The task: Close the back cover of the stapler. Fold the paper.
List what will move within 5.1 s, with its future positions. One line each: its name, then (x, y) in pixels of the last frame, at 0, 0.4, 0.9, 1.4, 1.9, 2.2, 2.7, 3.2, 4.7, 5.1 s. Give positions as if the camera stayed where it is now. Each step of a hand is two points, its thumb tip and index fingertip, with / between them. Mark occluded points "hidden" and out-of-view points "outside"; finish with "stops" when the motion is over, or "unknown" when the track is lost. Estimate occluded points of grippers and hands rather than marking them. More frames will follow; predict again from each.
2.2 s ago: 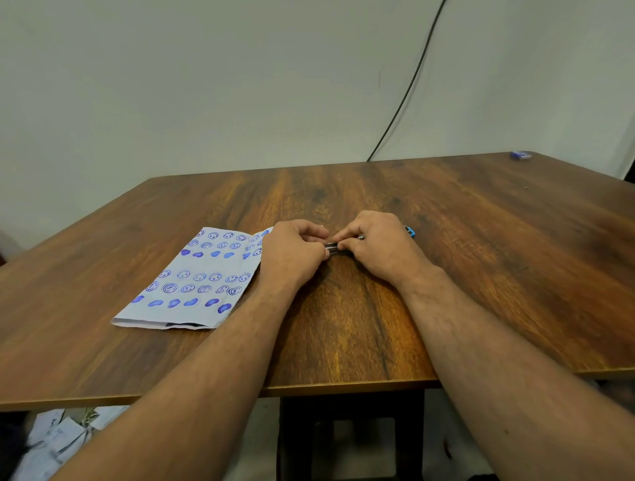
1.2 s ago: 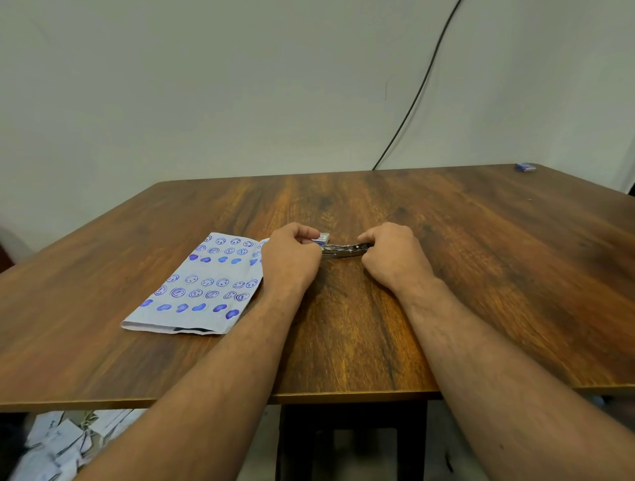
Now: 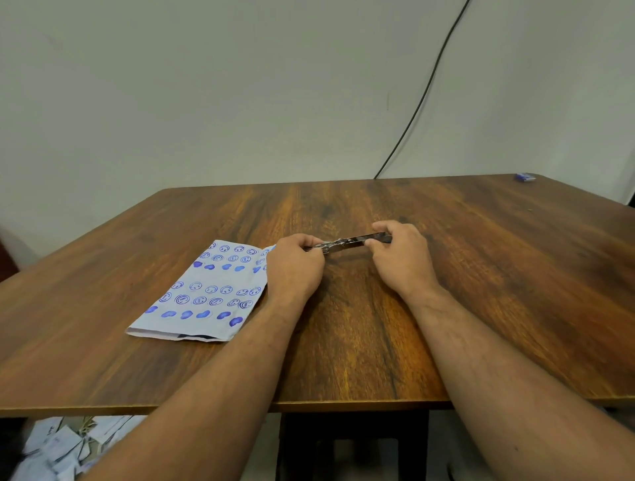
metal stapler with blue tips: (347, 243) (351, 236) (357, 243) (343, 244) (348, 246) (346, 245) (348, 248) (347, 257) (356, 257) hidden
white paper with blue stamps: (208, 290) (208, 290) (208, 290) (208, 290) (208, 290) (208, 290) (208, 290) (208, 290) (237, 278) (282, 254)
left hand: (315, 246)/(330, 244) (320, 244)/(331, 240) (335, 250)/(343, 246) (336, 263)/(323, 227) (322, 260)/(313, 224) (319, 263)/(322, 231) (317, 259)/(323, 234) (318, 256)/(321, 243) (255, 274)/(226, 260) (254, 251)/(226, 245)
right hand: (370, 237)/(373, 221) (375, 226)/(393, 197) (356, 229)/(367, 186) (348, 243)/(342, 221) (323, 254)/(343, 237) (326, 249)/(344, 243) (329, 253)/(346, 232) (336, 260)/(337, 241) (243, 277)/(258, 244) (323, 241)/(321, 228)

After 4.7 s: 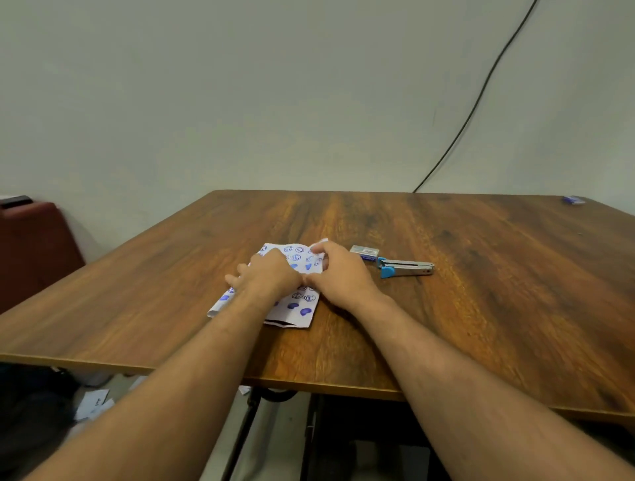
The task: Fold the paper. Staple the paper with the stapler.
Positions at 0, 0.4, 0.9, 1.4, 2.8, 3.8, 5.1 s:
metal stapler with blue tips: (406, 268) hidden hidden hidden hidden (398, 269) (365, 254)
white paper with blue stamps: (294, 278) (338, 259) (379, 261) (383, 260) (384, 298) (357, 233) (340, 227)
left hand: (309, 276)/(281, 261) (312, 255)/(283, 247) (349, 260)/(348, 254) (346, 265)/(348, 256) (364, 271)/(360, 277) (322, 245)/(334, 237) (335, 250)/(323, 232)
right hand: (300, 277)/(313, 249) (376, 250)/(374, 238) (403, 257)/(399, 256) (409, 261)/(404, 246) (391, 273)/(394, 268) (401, 263)/(390, 249) (350, 262)/(352, 253)

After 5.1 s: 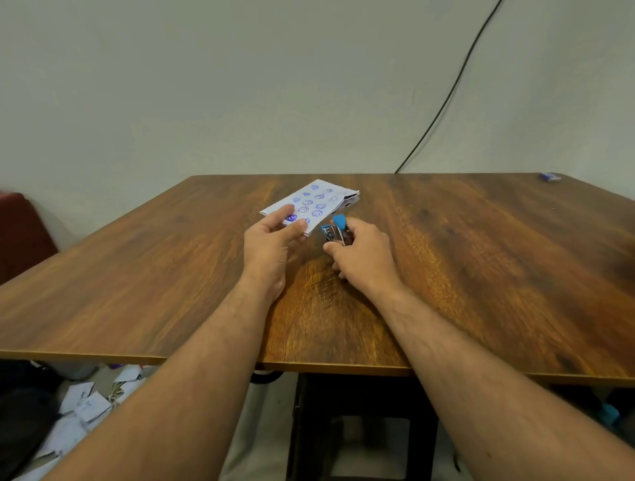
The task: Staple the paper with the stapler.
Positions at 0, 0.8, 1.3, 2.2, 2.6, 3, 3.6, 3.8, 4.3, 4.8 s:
metal stapler with blue tips: (339, 232) (340, 244) (339, 250) (343, 247) stops
white paper with blue stamps: (312, 204) (329, 202) (334, 209) (332, 206) stops
left hand: (308, 229)/(297, 212) (320, 237)/(310, 208) (319, 242)/(314, 212) (310, 231)/(312, 214) (321, 239)/(324, 222) (322, 243)/(322, 218) stops
right hand: (324, 241)/(326, 232) (328, 222)/(324, 242) (322, 228)/(322, 245) (329, 221)/(327, 240) (330, 221)/(328, 237) (329, 220)/(326, 238) (330, 224)/(331, 246) (330, 225)/(329, 246) (330, 225)/(329, 246) (331, 221)/(330, 240)

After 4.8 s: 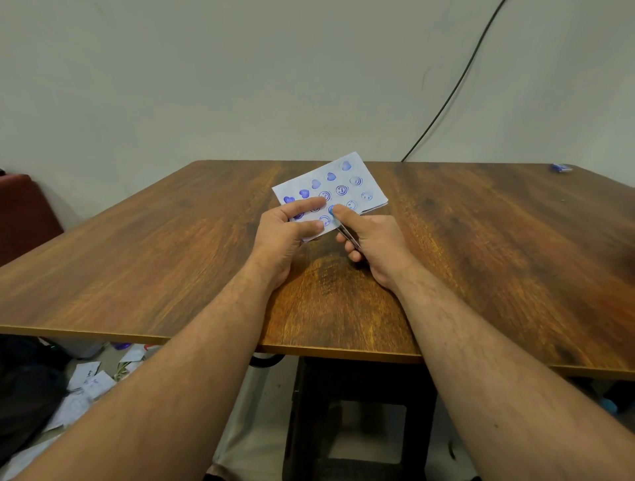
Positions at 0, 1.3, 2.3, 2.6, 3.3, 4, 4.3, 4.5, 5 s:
metal stapler with blue tips: (345, 230) (371, 204) (360, 229) (363, 230) (363, 232) (364, 228) (395, 207) (407, 210) (379, 210)
white paper with blue stamps: (330, 190) (326, 194) (318, 185) (321, 184) (325, 185) (324, 184) (330, 185) (343, 197) (325, 207)
left hand: (323, 230)/(324, 202) (340, 214)/(331, 205) (342, 209)/(331, 200) (342, 210)/(335, 200) (347, 214)/(341, 207) (346, 214)/(339, 203) (346, 211)/(338, 200) (306, 202)/(281, 193) (337, 226)/(336, 223)
right hand: (334, 205)/(333, 224) (346, 214)/(349, 210) (347, 194)/(347, 218) (351, 194)/(350, 218) (352, 195)/(350, 219) (356, 193)/(351, 218) (358, 211)/(367, 211) (369, 217)/(383, 213) (352, 226)/(355, 218)

